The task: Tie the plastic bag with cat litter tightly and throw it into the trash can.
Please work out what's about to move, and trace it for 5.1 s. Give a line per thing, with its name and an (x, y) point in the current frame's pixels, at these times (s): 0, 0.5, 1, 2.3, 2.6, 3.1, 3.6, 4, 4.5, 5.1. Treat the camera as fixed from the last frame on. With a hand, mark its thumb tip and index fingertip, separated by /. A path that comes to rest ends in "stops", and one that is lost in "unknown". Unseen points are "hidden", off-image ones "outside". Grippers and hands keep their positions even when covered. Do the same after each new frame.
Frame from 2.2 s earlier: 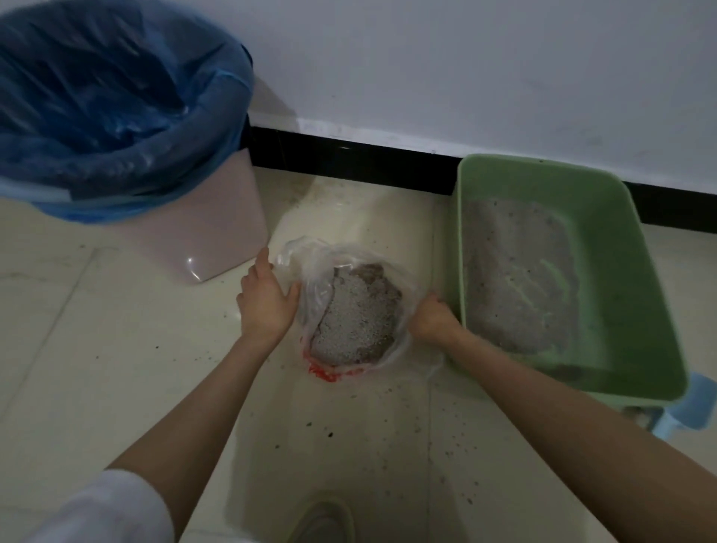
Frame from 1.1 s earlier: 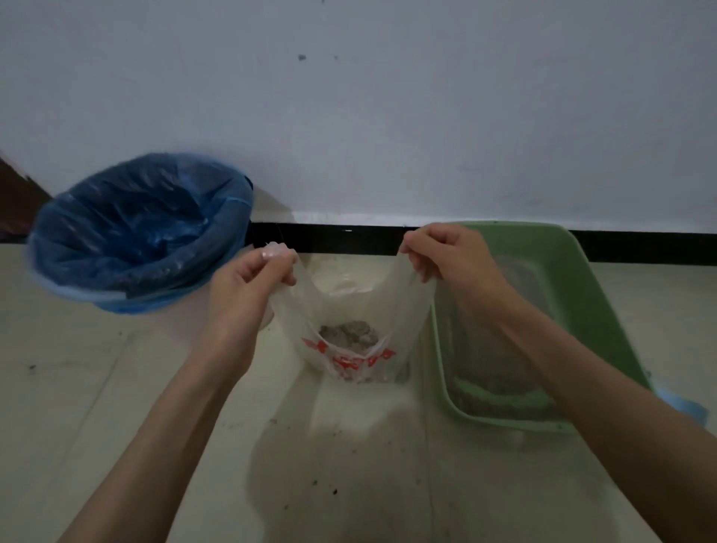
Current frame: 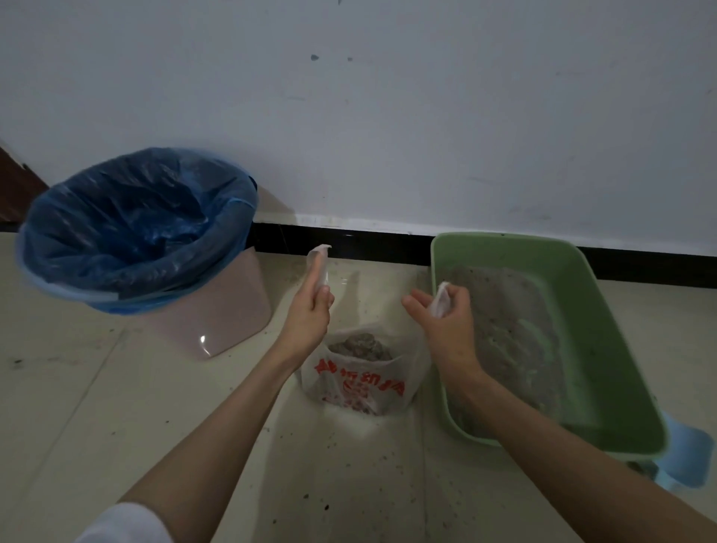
translucent plastic bag with red print and used litter: (362, 367) (361, 366) (355, 362) (359, 371) (359, 372) (365, 372) (362, 373) (361, 369) (360, 379) (353, 392)
left hand: (326, 283)/(321, 244) (314, 276)/(303, 241) (342, 271)/(349, 279) (347, 307)/(365, 284) (352, 321)/(359, 319) (346, 336)/(352, 294) (355, 323)/(364, 324) (356, 292)/(362, 293) (328, 308)/(343, 317) (292, 326)/(302, 337)
right hand: (403, 301)/(427, 288) (386, 329)/(413, 331) (380, 308)/(379, 309) (357, 295)/(375, 333) (363, 299)/(374, 334) (372, 317)/(371, 330) (386, 316)/(381, 314) (379, 313)/(370, 315) (395, 307)/(394, 323) (404, 410)/(415, 441)

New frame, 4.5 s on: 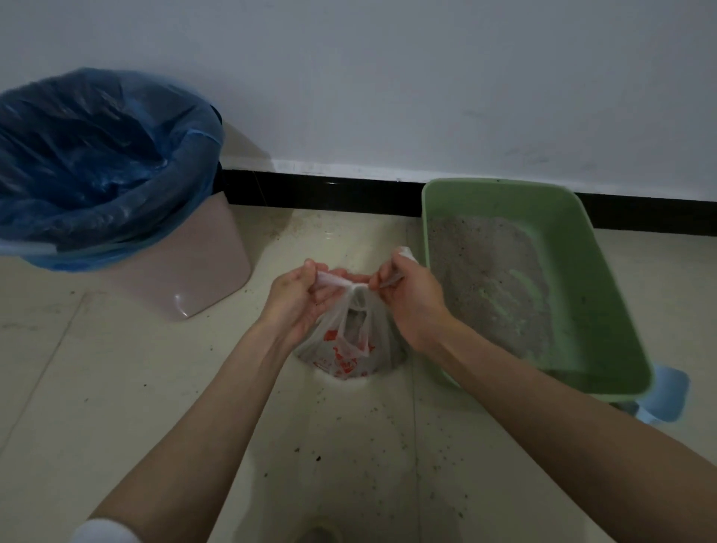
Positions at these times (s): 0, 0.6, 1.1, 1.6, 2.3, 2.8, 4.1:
translucent plastic bag with red print and used litter: (351, 336) (343, 349) (349, 340) (350, 344) (327, 346) (331, 338) (358, 356)
left hand: (313, 262)/(330, 271) (274, 284)/(285, 295) (347, 329)/(331, 303) (387, 306)/(384, 300) (331, 264)/(345, 284) (301, 277)/(307, 296) (369, 319)/(374, 317)
right hand: (387, 258)/(387, 274) (396, 365)/(409, 395) (376, 253)/(370, 277) (376, 237)/(362, 239) (321, 315)/(333, 312) (351, 298)/(337, 309) (378, 310)/(381, 300)

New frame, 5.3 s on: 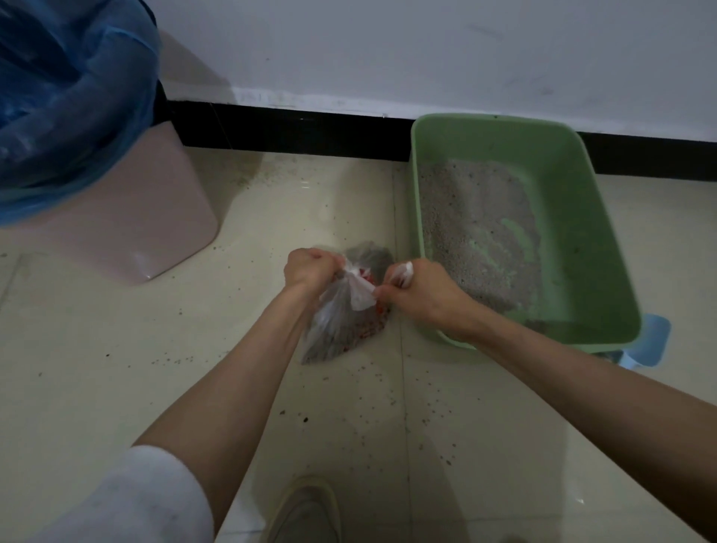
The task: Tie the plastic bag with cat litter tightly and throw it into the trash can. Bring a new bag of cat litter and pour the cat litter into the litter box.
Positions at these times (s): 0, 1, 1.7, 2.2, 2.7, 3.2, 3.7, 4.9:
translucent plastic bag with red print and used litter: (347, 308) (262, 238) hidden outside (13, 110) outside stops
left hand: (341, 265)/(341, 264) (249, 139)/(235, 140) unknown
right hand: (376, 287)/(386, 298) (342, 167)/(346, 107) outside (40, 172)/(100, 178) (94, 167)/(141, 140) (188, 143)/(194, 104) (494, 294)/(480, 258) unknown

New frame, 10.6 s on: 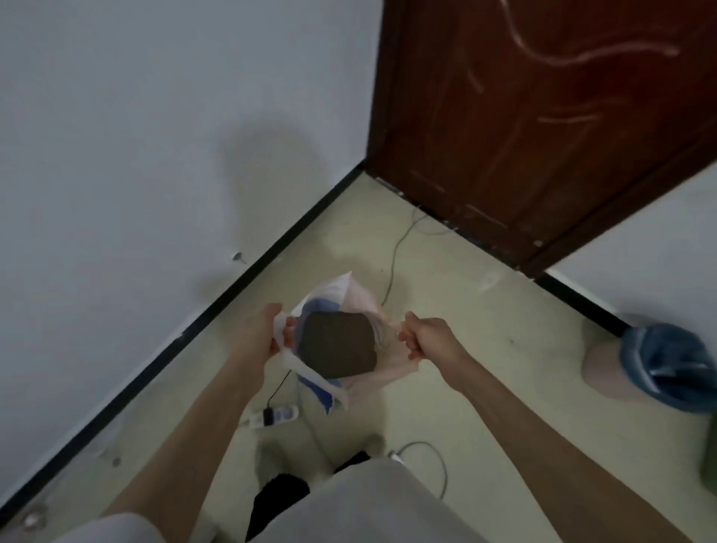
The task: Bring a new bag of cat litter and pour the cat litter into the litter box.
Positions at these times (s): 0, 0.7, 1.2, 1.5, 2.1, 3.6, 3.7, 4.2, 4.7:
blue, white and orange cat litter bag: (339, 344) (625, 355) outside outside outside outside outside outside outside
left hand: (283, 304)/(294, 317) (690, 275)/(699, 294) outside outside outside outside outside outside outside
right hand: (406, 316)/(399, 339) outside outside outside outside outside outside outside outside

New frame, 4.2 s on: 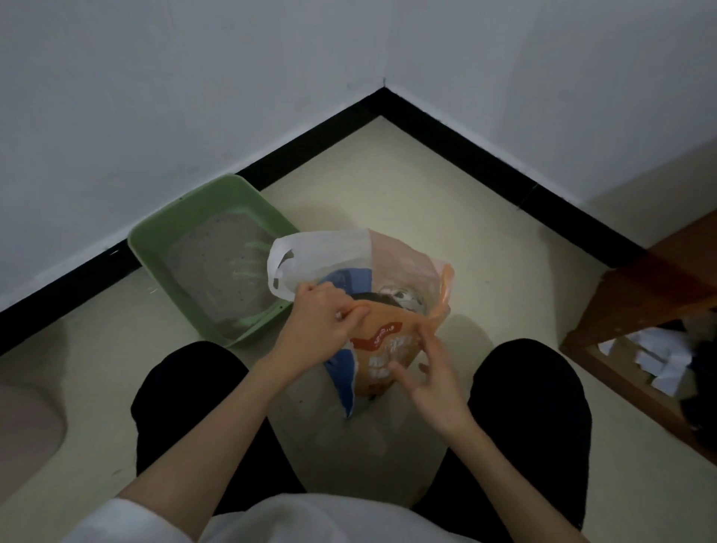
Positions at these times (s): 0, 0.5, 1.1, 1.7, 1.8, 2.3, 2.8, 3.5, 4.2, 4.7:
blue, white and orange cat litter bag: (370, 322) (363, 314) (370, 322) (356, 329) (349, 333) (338, 350) (345, 329) (338, 323) (325, 331) (335, 335)
left hand: (366, 302)/(346, 327) (369, 302)/(342, 310) (341, 326)/(351, 331) (327, 285)/(342, 288) (319, 274)/(333, 275) (312, 290)/(324, 289) (340, 259)/(346, 247) (332, 250)/(327, 255) (336, 329)/(337, 292) (321, 301)/(337, 305)
right hand: (388, 359)/(407, 322) (362, 333)/(356, 331) (367, 353)/(369, 345) (397, 316)/(387, 334) (392, 308)/(387, 331) (373, 306)/(373, 328) (362, 266)/(365, 284) (397, 329)/(392, 308) (393, 322)/(388, 325) (385, 345)/(385, 324)

